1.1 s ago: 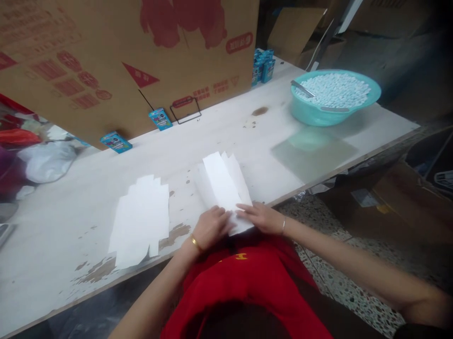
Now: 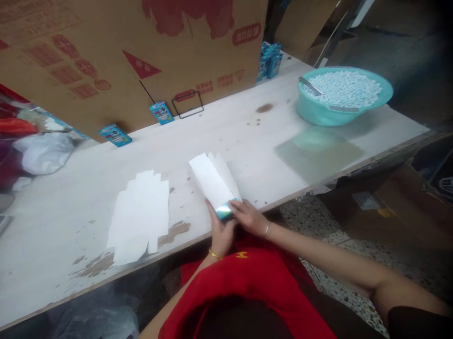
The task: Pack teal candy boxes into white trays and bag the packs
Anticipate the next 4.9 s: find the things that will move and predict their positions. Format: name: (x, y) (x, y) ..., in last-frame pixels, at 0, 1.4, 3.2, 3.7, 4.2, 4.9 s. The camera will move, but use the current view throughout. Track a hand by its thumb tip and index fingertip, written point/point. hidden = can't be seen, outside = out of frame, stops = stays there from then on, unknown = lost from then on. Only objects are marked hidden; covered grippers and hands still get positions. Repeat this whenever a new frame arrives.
white and teal cardboard tray: (215, 186) (217, 192) (220, 184) (220, 204) (221, 199) (211, 203)
left hand: (234, 216)/(207, 201) (209, 200)/(207, 206) unknown
right hand: (238, 214)/(227, 204) (252, 196)/(252, 198) (240, 192)/(228, 186) (235, 230)/(226, 218) (230, 232)/(234, 222) (242, 226)/(226, 218)

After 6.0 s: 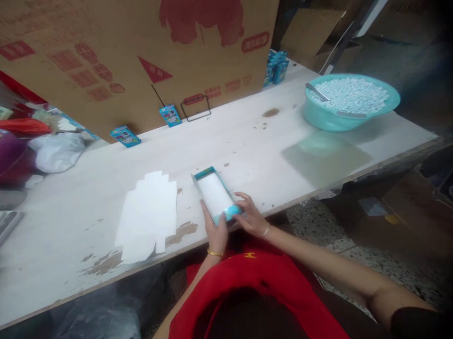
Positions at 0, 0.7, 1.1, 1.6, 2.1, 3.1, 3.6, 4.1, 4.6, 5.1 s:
white and teal cardboard tray: (214, 195) (213, 196) (212, 194) (211, 197) (200, 184) (216, 175) (194, 182) (210, 176) (225, 199) (220, 198)
left hand: (222, 211)/(200, 201) (222, 213)/(201, 202) (222, 214)/(200, 201) (220, 215)/(200, 202) (212, 210)/(189, 203) unknown
right hand: (237, 216)/(235, 204) (237, 234)/(231, 212) (232, 219)/(226, 216) (235, 223)/(231, 203) (226, 204)/(232, 185) (224, 204)/(228, 201) (221, 212)/(226, 204) (231, 202)/(232, 197) (247, 194)/(243, 183) (238, 209)/(233, 204)

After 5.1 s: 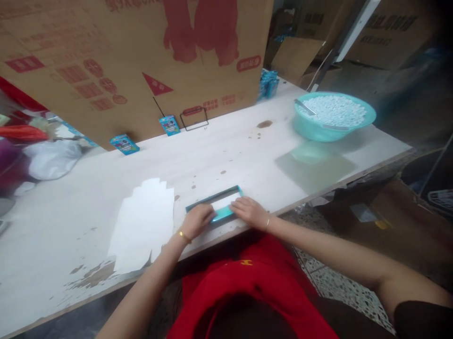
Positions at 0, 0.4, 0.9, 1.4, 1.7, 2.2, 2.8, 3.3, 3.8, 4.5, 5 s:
white and teal cardboard tray: (218, 205) (216, 206) (213, 207) (222, 227) (222, 223) (225, 218) (198, 173) (192, 161) (191, 157) (207, 137) (207, 137)
teal candy box: (125, 145) (125, 145) (125, 145) (125, 145) (125, 145) (125, 145) (126, 147) (166, 140) (173, 140) (202, 176) (197, 184)
teal candy box: (169, 125) (169, 125) (169, 125) (169, 125) (169, 125) (169, 125) (169, 125) (169, 125) (169, 127) (206, 158) (200, 166)
left hand: (216, 216)/(214, 217) (207, 224)/(207, 224) (213, 224)/(208, 227) (227, 195)/(225, 192) (222, 192)/(220, 195) (211, 186)/(208, 189) (129, 147)/(125, 135) (163, 132)/(161, 128) (176, 130)/(166, 118) (204, 143)/(206, 125) (202, 143)/(204, 127)
right hand: (235, 215)/(231, 211) (236, 209)/(236, 212) (231, 209)/(232, 205) (235, 193)/(236, 197) (232, 191)/(232, 193) (228, 204)/(226, 187) (201, 162)/(203, 157) (200, 161)/(199, 154) (200, 159)/(199, 154) (199, 143)/(214, 124) (197, 142)/(213, 125)

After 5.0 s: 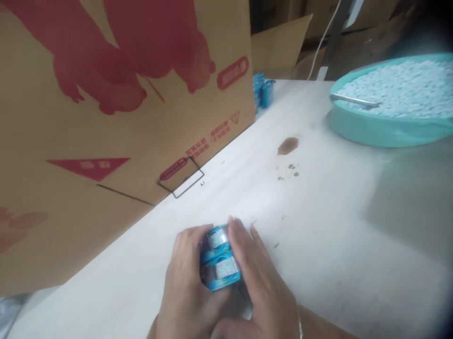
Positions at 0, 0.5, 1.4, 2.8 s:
white and teal cardboard tray: (237, 301) (221, 306) (223, 308) outside
teal candy box: (222, 270) (200, 278) (225, 234) (225, 234)
teal candy box: (217, 241) (193, 254) (216, 222) (216, 222)
left hand: (219, 266)/(212, 230) (195, 279)/(179, 246) outside unknown
right hand: (213, 323)/(235, 229) (239, 286)/(226, 247) (235, 292)/(219, 264) outside

